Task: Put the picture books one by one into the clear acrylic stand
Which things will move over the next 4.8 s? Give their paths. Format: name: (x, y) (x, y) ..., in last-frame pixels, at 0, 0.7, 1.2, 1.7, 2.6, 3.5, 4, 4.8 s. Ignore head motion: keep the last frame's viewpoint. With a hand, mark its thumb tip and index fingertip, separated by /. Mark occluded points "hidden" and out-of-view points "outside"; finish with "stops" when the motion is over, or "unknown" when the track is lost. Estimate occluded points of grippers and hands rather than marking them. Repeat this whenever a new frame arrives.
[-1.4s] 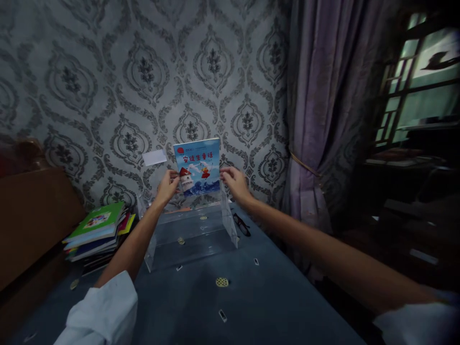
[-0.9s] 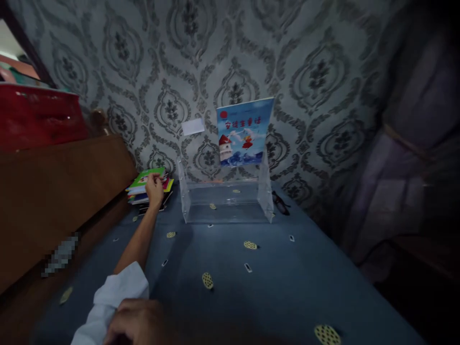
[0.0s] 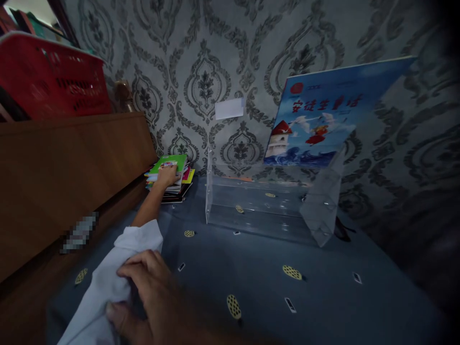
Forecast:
green picture book: (169, 166) (165, 169) (165, 183) (173, 214) (167, 236) (165, 246) (172, 272) (264, 332)
left hand: (179, 176)/(177, 169) (166, 175)/(169, 171) (167, 197)/(172, 190) (166, 205)/(164, 195) (167, 182)/(171, 178) (172, 216)/(172, 209) (171, 234)/(173, 223) (226, 246)/(227, 231)
right hand: (96, 318)/(106, 288) outside (205, 303)/(202, 313) (218, 301)/(217, 319) (219, 300)/(219, 316) (215, 309)/(215, 315) (231, 285)/(226, 288) (246, 270)/(241, 255)

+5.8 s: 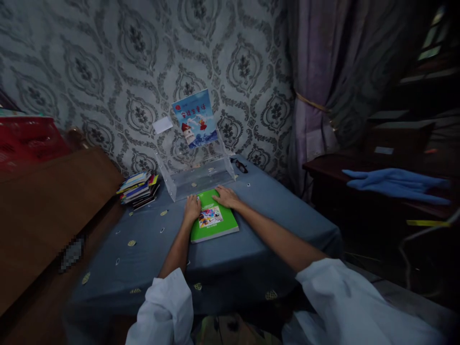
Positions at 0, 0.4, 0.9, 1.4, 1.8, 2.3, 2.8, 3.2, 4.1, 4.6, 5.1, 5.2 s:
green picture book: (212, 214) (211, 214) (209, 213) (208, 212) (208, 212) (208, 212) (206, 212) (205, 211) (204, 210) (207, 211) (206, 205) (206, 205)
left hand: (198, 200)/(198, 196) (200, 200)/(198, 196) (201, 201)/(201, 197) (204, 201)/(205, 195) (208, 202)/(209, 194) (214, 198)/(218, 192) (216, 198)/(223, 193) (217, 199)/(223, 193) (216, 200)/(226, 193) (221, 198)/(225, 192) (203, 204)/(204, 199) (201, 205)/(201, 200)
right hand: (212, 196)/(213, 189) (214, 197)/(214, 189) (217, 195)/(215, 190) (223, 189)/(217, 185) (223, 188)/(218, 186) (225, 187)/(220, 186) (225, 186)/(221, 186) (224, 187)/(220, 187) (226, 183)/(223, 187) (222, 183)/(221, 189) (221, 194)/(216, 194) (221, 194)/(217, 194)

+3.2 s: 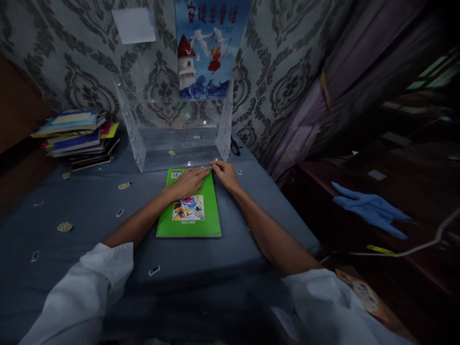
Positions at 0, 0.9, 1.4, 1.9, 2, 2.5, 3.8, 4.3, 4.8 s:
left hand: (201, 181)/(210, 173) (201, 182)/(214, 175) (208, 182)/(213, 174) (184, 185)/(184, 178) (180, 186)/(181, 178) (200, 188)/(203, 178) (191, 182)/(191, 174) (204, 185)/(210, 177) (211, 211)/(221, 202)
right hand: (212, 166)/(206, 164) (217, 163)/(211, 166) (214, 162)/(207, 168) (208, 175)/(201, 173) (208, 175)/(201, 173) (208, 169)/(210, 180) (210, 175)/(202, 175) (212, 168)/(209, 180) (207, 180)/(202, 174)

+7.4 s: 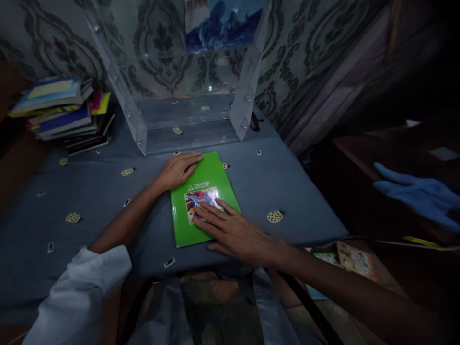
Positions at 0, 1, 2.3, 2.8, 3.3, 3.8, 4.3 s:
left hand: (195, 165)/(204, 158) (189, 160)/(196, 157) (195, 170)/(197, 161) (212, 162)/(219, 154) (217, 164)/(224, 157) (225, 183)/(234, 175) (228, 204)/(241, 194)
right hand: (205, 247)/(190, 222) (204, 169)/(200, 153) (214, 165)/(208, 153) (219, 170)/(210, 157) (223, 182)/(213, 167) (230, 205)/(221, 186) (236, 233)/(233, 205)

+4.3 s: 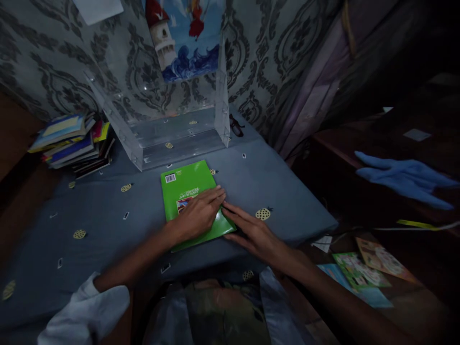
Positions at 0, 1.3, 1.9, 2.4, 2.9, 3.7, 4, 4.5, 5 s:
green picture book: (194, 201) (188, 188) (189, 190) (186, 190) (184, 192) (186, 190) (188, 190) stops
left hand: (216, 207)/(228, 197) (217, 206)/(227, 196) (219, 229)/(232, 215) (205, 240)/(213, 226) (179, 255)/(183, 234) (173, 244)/(172, 224) (173, 239)/(172, 220) (172, 236)/(173, 219) (179, 220)/(174, 204)
right hand: (226, 233)/(219, 207) (226, 223)/(215, 207) (241, 228)/(227, 223) (214, 229)/(199, 220) (183, 247)/(167, 236) (163, 212)/(159, 213) (160, 187)/(157, 188) (166, 175)/(160, 173) (183, 171)/(179, 167)

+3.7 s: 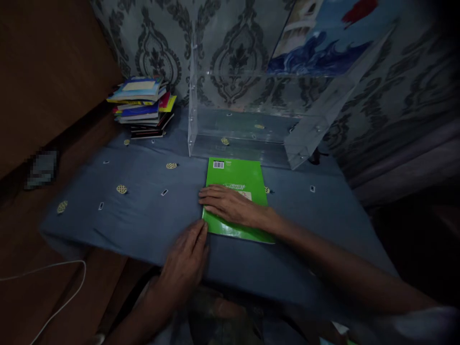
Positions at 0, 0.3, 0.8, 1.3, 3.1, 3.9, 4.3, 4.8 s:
green picture book: (236, 197) (237, 197) (239, 199) (237, 200) (228, 235) (234, 249) (254, 195) (244, 188)
left hand: (204, 245)/(209, 225) (206, 241)/(211, 221) (206, 237)/(212, 221) (217, 224)/(216, 205) (223, 231)/(223, 208) (198, 227)/(210, 217) (203, 196)/(203, 180) (210, 171)/(211, 158)
right hand: (203, 208)/(196, 205) (207, 180)/(201, 179) (216, 170)/(209, 165) (234, 173)/(229, 167) unknown

